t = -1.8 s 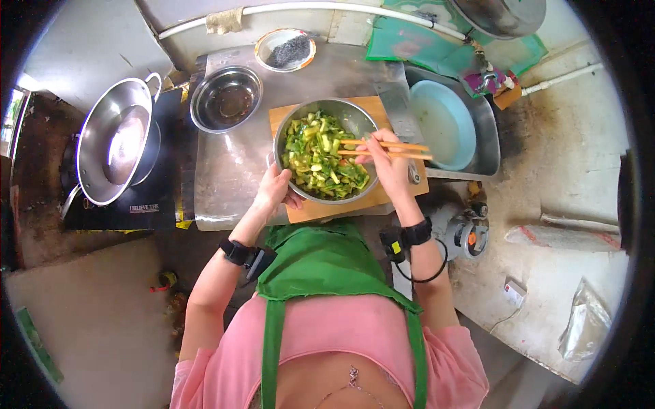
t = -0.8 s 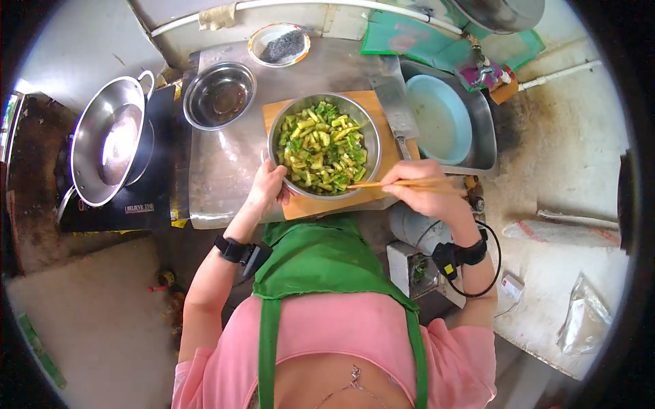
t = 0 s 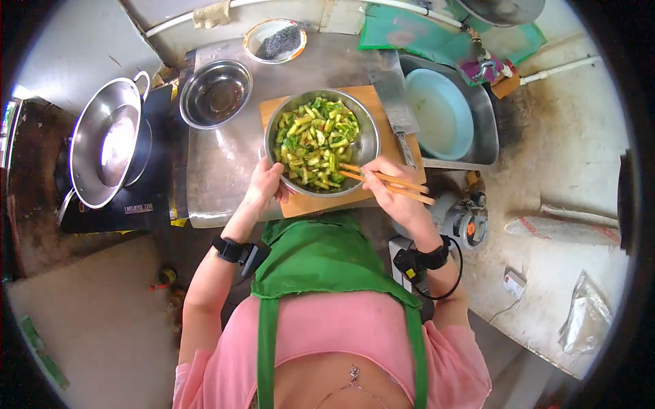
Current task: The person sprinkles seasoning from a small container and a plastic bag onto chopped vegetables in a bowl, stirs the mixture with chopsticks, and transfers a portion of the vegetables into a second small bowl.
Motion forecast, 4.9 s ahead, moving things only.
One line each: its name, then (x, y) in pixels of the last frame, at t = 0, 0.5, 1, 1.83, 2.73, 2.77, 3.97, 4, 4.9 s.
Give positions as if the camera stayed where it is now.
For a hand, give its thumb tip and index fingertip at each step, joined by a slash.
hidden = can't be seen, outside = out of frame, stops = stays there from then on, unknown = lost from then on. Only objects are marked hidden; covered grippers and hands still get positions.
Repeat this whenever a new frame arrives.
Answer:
pair of wooden chopsticks: (386, 182) (378, 181) (401, 160) (395, 174) (368, 164) (355, 172) (365, 139) (370, 137) (374, 135)
right hand: (368, 173)/(370, 175) (360, 174)/(361, 171) (381, 160)/(383, 158) (367, 173)/(367, 172) (341, 164)/(344, 164) (338, 171)/(340, 170) (349, 140)/(349, 143) (358, 138)/(357, 140) (361, 129)/(357, 130)

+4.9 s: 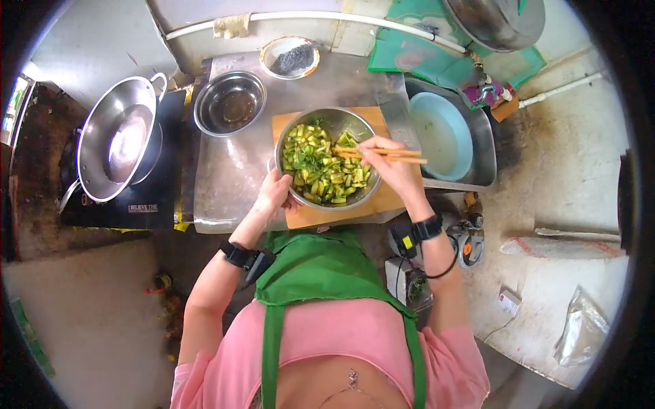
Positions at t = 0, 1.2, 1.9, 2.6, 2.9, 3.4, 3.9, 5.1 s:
pair of wooden chopsticks: (381, 154) (371, 202) (401, 147) (331, 228) (367, 199) (392, 206) (377, 173) (362, 182)
left hand: (289, 178)/(298, 181) (288, 179)/(295, 176) (288, 179)/(291, 180) (289, 172)/(294, 178) (289, 172)/(294, 179) (289, 173)/(292, 173) (291, 184)/(290, 173) (304, 193)/(305, 185)
right hand: (368, 149)/(365, 149) (352, 199)/(354, 196) (381, 144)/(380, 148) (323, 218)/(324, 213) (349, 195)/(350, 194) (376, 197)/(374, 196) (356, 166)/(355, 168) (343, 169)/(346, 169)

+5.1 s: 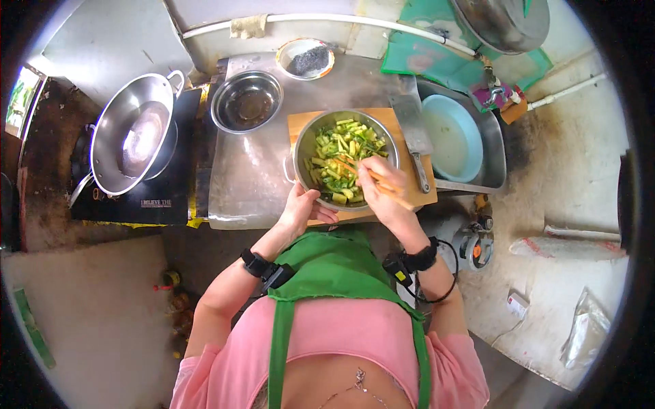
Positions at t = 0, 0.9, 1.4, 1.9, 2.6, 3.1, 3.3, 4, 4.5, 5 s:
pair of wooden chopsticks: (375, 179) (373, 196) (391, 179) (394, 184) (391, 207) (408, 200) (392, 172) (394, 197) (393, 167) (392, 115)
left hand: (318, 190)/(319, 182) (319, 193)/(315, 179) (304, 174)/(307, 165) (306, 176)/(310, 169) (309, 177)/(308, 156) (308, 177)/(307, 157) (309, 179)/(308, 156) (309, 179)/(313, 165) (314, 183)/(315, 161) (307, 185)/(304, 174)
right hand: (357, 166)/(360, 166) (354, 187)/(355, 183) (373, 165)/(370, 164) (374, 174)/(371, 171) (376, 202)/(374, 200) (397, 193)/(396, 193) (378, 170)/(377, 169) (375, 191)/(375, 186) (389, 156)/(387, 155) (375, 111)/(373, 115)

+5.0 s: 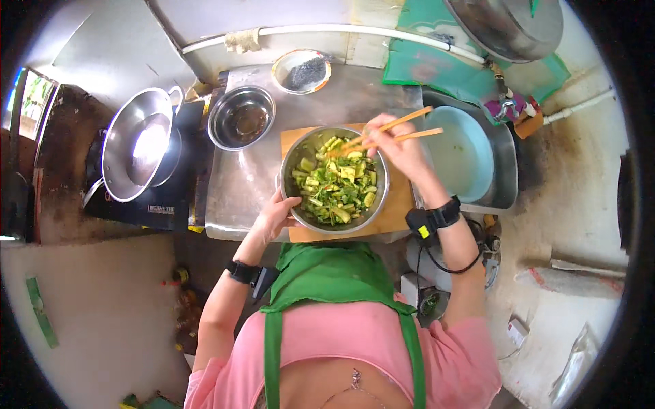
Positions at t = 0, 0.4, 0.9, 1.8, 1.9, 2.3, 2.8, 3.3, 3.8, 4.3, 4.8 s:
large steel mixing bowl of chopped vegetables: (334, 180) (332, 180) (330, 186) (326, 182) (326, 182) (325, 183) (325, 183) (325, 184) (327, 185) (325, 190) (325, 190)
pair of wooden chopsticks: (385, 134) (380, 128) (359, 119) (381, 139) (406, 150) (375, 167) (417, 163) (391, 166) (367, 218) (396, 195) (393, 208)
left hand: (299, 202)/(299, 190) (304, 214)/(301, 198) (295, 219)/(296, 201) (290, 200)/(295, 182) (290, 201)/(296, 182) (289, 203)/(294, 184) (290, 206)/(295, 187) (289, 207)/(293, 190) (293, 212)/(296, 194) (262, 180)/(268, 179) (229, 144)/(233, 138)
right hand: (366, 130)/(365, 134) (360, 128)/(359, 134) (344, 122)/(343, 126) (365, 139)/(365, 141) (386, 145)/(385, 149) (364, 158)/(362, 158) (402, 160)/(399, 159) (375, 160)/(375, 164) (349, 211)/(350, 208) (385, 183)/(383, 188) (380, 196)/(377, 198)

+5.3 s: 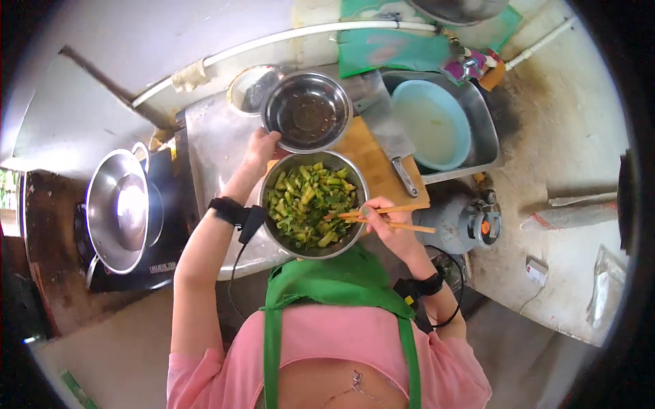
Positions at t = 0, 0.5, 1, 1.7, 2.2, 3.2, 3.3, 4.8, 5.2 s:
large steel mixing bowl of chopped vegetables: (313, 204) (313, 204) (313, 204) (281, 194) (310, 148) (324, 136) stops
pair of wooden chopsticks: (386, 218) (371, 223) (392, 210) (385, 184) (349, 198) (378, 192) (379, 197) (395, 151) (366, 202)
small steel bowl: (306, 112) (355, 132) (363, 136) stops
left hand: (277, 134)/(280, 135) (322, 134)/(318, 138) (270, 207)/(263, 199) (254, 239)/(253, 223) (269, 175)/(278, 168) (279, 157)/(287, 153) stops
right hand: (366, 211)/(364, 211) (357, 218)/(354, 218) (378, 205)/(374, 202) (367, 180)/(363, 176) (336, 193)/(335, 180) (366, 189)/(367, 181) (364, 189)/(365, 181) (388, 149)/(388, 144) (353, 199)/(356, 184)

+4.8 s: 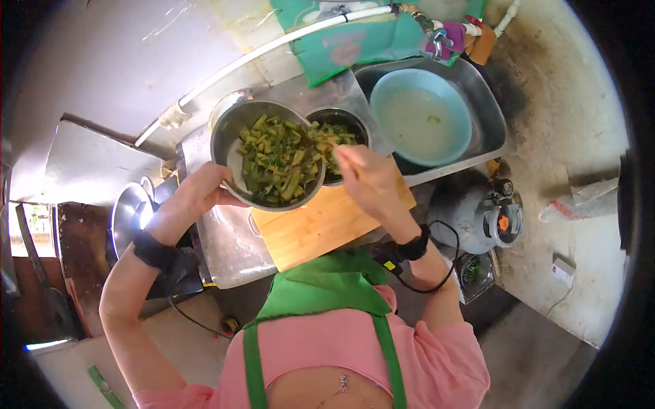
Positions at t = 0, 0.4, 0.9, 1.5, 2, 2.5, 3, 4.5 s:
pair of wooden chopsticks: (346, 158) (321, 215) (357, 175) (348, 196) (377, 176) (316, 180) (386, 156) (332, 192)
left hand: (235, 176)/(246, 172) (237, 178)/(249, 174) (237, 177)/(247, 172) (238, 177)/(248, 172) (233, 179)/(242, 175) (238, 175)/(246, 173) (229, 172)/(237, 168) (235, 160)/(244, 157)
right hand: (337, 159)/(337, 153) (309, 214)/(307, 199) (347, 174)/(345, 164) (331, 191)/(328, 183) (363, 168)/(361, 160) (303, 168)/(301, 163) (376, 144)/(370, 141) (318, 182)/(315, 170)

